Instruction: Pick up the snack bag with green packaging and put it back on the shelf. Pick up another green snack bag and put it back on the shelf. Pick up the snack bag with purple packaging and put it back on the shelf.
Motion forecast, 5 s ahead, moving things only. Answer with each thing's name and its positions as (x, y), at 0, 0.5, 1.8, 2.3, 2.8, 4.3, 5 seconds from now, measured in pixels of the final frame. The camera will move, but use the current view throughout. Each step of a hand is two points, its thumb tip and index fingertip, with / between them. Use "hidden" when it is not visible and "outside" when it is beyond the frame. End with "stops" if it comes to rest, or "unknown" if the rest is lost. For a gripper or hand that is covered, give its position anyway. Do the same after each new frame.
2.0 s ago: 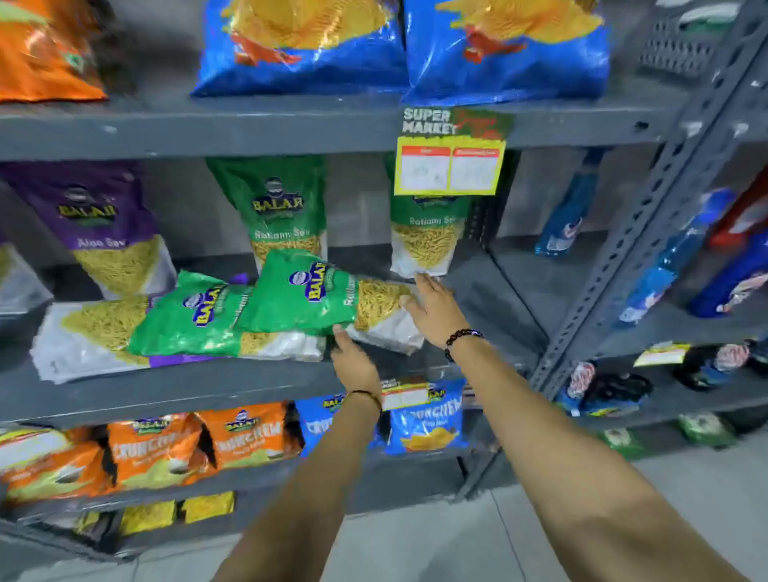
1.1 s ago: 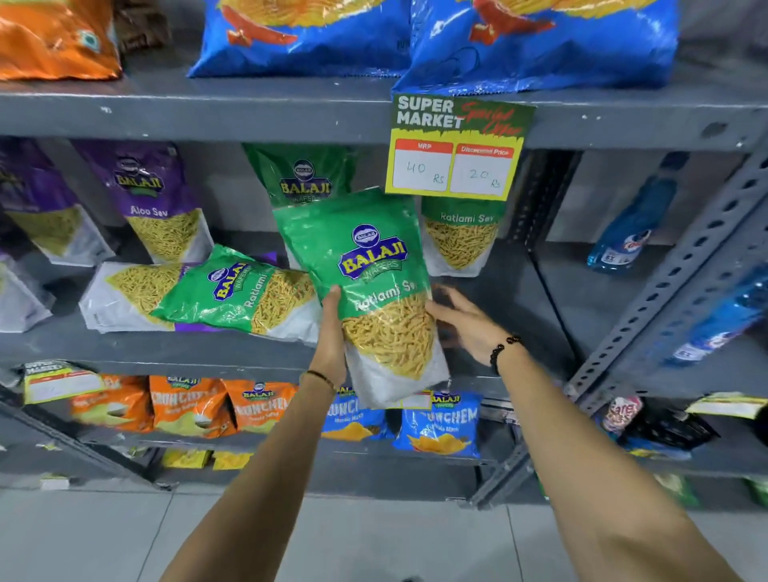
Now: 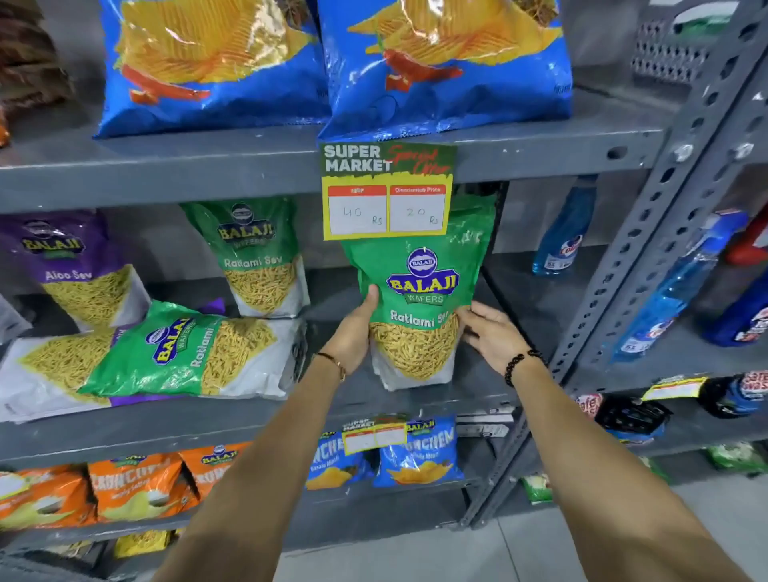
green Ratlami Sev snack bag: (198, 354) (198, 354) (199, 352) (186, 360) (151, 370) (263, 304) (263, 304)
purple Aloo Sev snack bag: (66, 372) (66, 372) (66, 372) (66, 372) (66, 372) (93, 369) (72, 377)
left hand: (379, 288)/(402, 290) (382, 300)/(389, 295) (180, 369)/(219, 372) (140, 366)/(189, 362) (55, 370)/(111, 365) (55, 335)/(61, 337) (49, 361)/(69, 366)
right hand: (456, 314)/(446, 304) (467, 308)/(465, 294) (250, 316)/(268, 320) (242, 390)/(244, 374) (240, 418)/(221, 381) (258, 383)/(283, 388) (109, 371)/(129, 384)

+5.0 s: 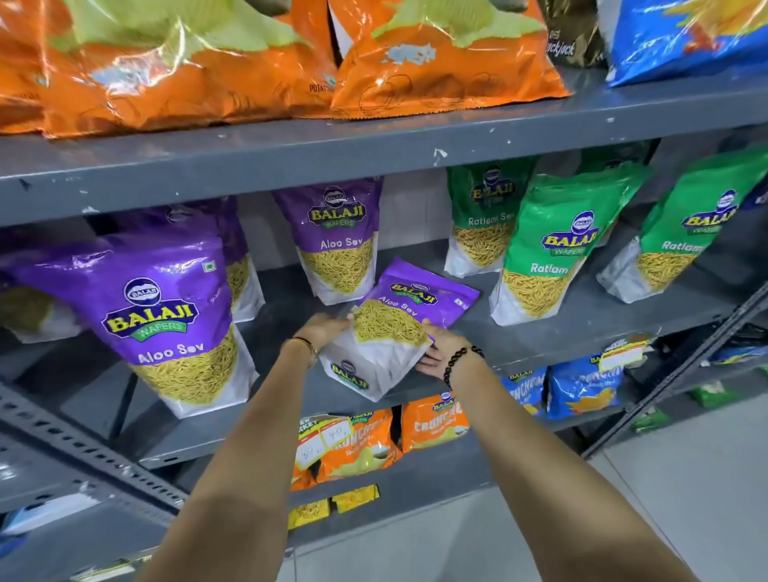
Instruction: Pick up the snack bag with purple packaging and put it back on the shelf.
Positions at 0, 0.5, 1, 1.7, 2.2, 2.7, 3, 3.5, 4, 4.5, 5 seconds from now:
purple Aloo Sev snack bag: (394, 326) (422, 319) (417, 343) (358, 295) (359, 291) (356, 292) (355, 292) (359, 293) stops
left hand: (355, 318)/(351, 325) (383, 359)/(383, 351) (378, 433)/(393, 375) (344, 357)/(329, 332) (352, 366)/(332, 350) (350, 365)/(326, 355) (351, 365)/(325, 355) (355, 366)/(329, 356) (257, 392)/(184, 423) (253, 386)/(169, 409) (247, 392)/(172, 409)
right hand: (417, 320)/(415, 335) (447, 329)/(447, 323) (472, 355)/(435, 324) (398, 310)/(398, 288) (380, 367)/(389, 333) (381, 356)/(387, 328) (373, 361)/(387, 329) (379, 363)/(391, 333) (374, 368)/(388, 332) stops

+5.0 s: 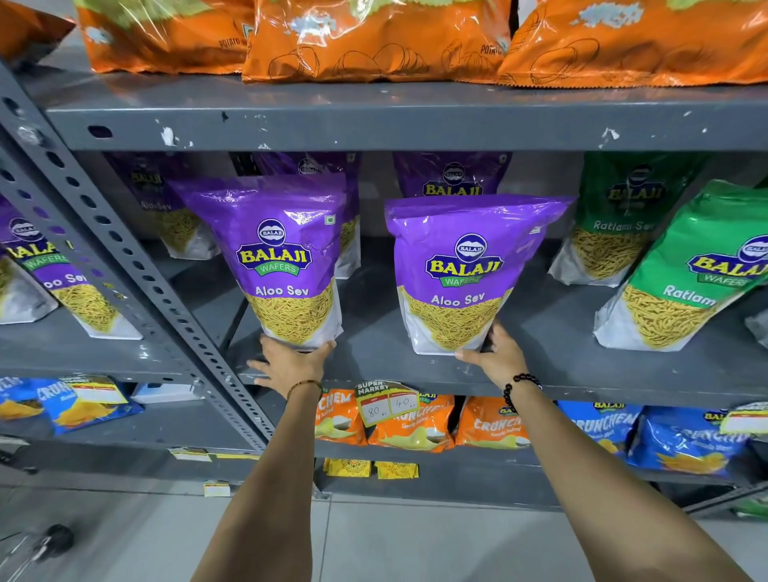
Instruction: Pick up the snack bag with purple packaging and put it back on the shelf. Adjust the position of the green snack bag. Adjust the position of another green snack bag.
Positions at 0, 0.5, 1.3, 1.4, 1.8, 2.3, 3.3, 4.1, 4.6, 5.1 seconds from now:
green Ratlami Sev snack bag: (760, 326) (760, 326) (760, 326) (760, 326) (760, 326) (760, 326) (760, 326) (760, 326) outside outside
green Ratlami Sev snack bag: (702, 272) (702, 272) (698, 266) (697, 266) (690, 273) (686, 274) (694, 277) stops
purple Aloo Sev snack bag: (463, 274) (446, 277) stops
left hand: (332, 342)/(270, 339) (389, 376)/(322, 357) (628, 346)/(630, 331) (644, 340)/(606, 319) (644, 338)/(616, 317) (636, 363)/(599, 329) (628, 356)/(590, 334) (753, 402)/(705, 375) outside/(767, 325) outside
right hand: (453, 352)/(473, 319) (499, 364)/(526, 337) (676, 341)/(698, 315) (676, 344)/(690, 311) (672, 359)/(672, 320) (660, 360)/(670, 325) (656, 357)/(666, 338) outside outside outside

